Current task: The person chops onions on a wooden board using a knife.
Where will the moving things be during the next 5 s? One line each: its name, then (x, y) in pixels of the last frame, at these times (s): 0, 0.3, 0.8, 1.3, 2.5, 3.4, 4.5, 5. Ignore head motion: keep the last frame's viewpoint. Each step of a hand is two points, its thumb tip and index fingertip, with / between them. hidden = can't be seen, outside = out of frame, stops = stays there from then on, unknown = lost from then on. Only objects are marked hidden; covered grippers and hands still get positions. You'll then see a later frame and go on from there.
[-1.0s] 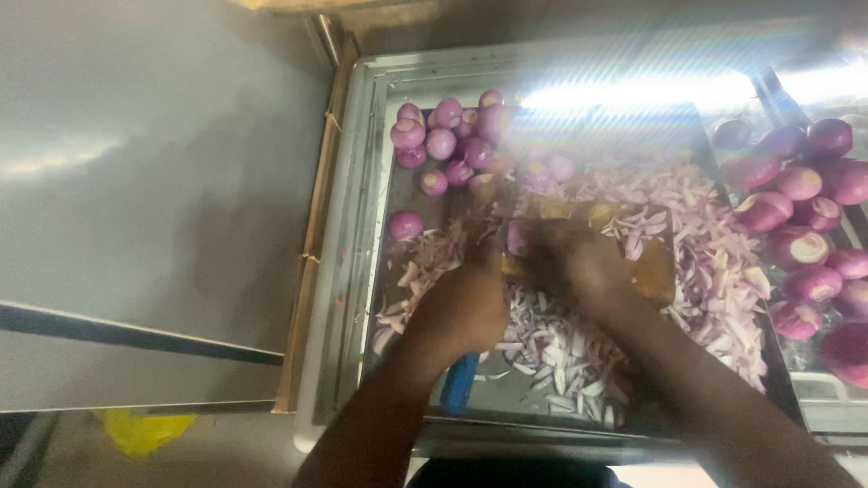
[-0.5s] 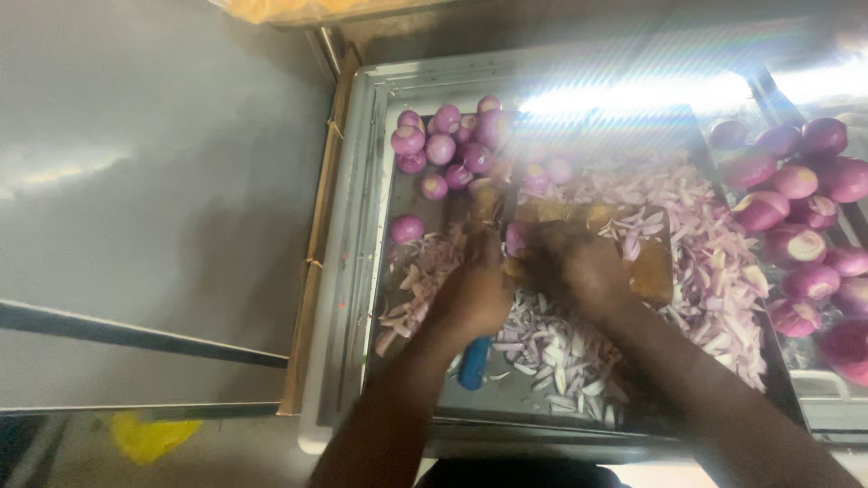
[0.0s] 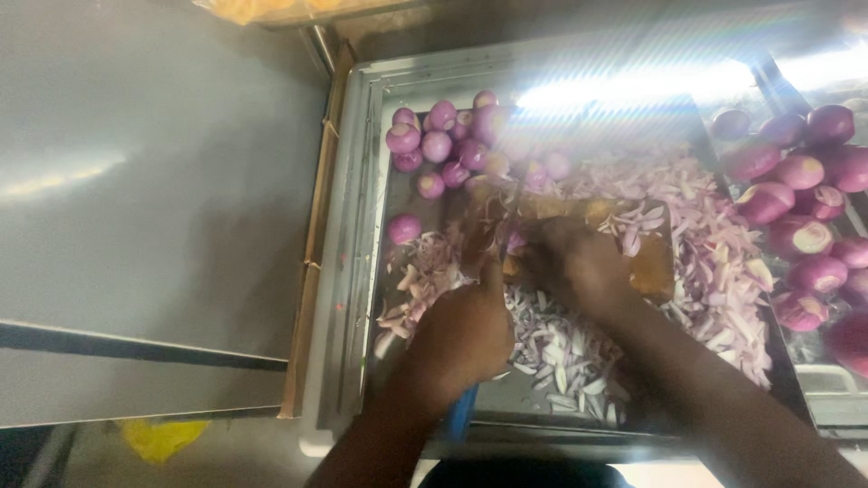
blue-handled knife: (500, 258) (505, 231) (503, 256) (515, 248) (505, 256) (514, 245) (512, 250) (474, 246)
cut red onion piece: (517, 241) (518, 239) (517, 238) (524, 246) (519, 243) (525, 245) (519, 241) (508, 222)
left hand: (494, 323)/(480, 262) (502, 284)/(500, 208) (496, 320)/(484, 252) (508, 275)/(511, 208) (502, 327)/(489, 267) (511, 283)/(505, 244) (505, 294)/(498, 250) (478, 294)/(454, 236)

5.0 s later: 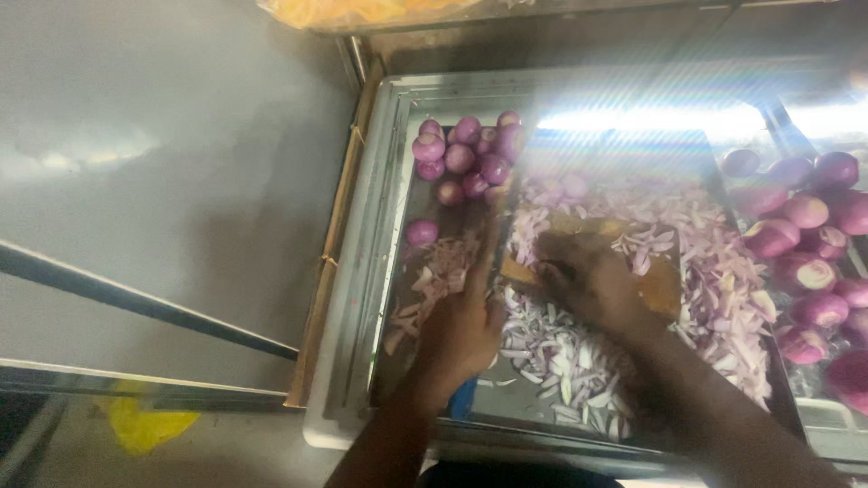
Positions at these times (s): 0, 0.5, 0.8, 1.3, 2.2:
blue-handled knife: (494, 258) (396, 267) (383, 272) (376, 271) (423, 289)
cut red onion piece: (528, 237) (450, 251) hidden hidden hidden
whole peeled red onion: (422, 233) (422, 233) (422, 233) (416, 217) (491, 241)
left hand: (494, 304)/(474, 246) (418, 350)/(396, 312) (409, 354)/(382, 311) (410, 356)/(380, 313) (460, 416)/(456, 396)
right hand: (545, 267)/(544, 247) (462, 253)/(448, 229) (429, 231)/(409, 223) (413, 236)/(417, 214) (490, 250)/(488, 222)

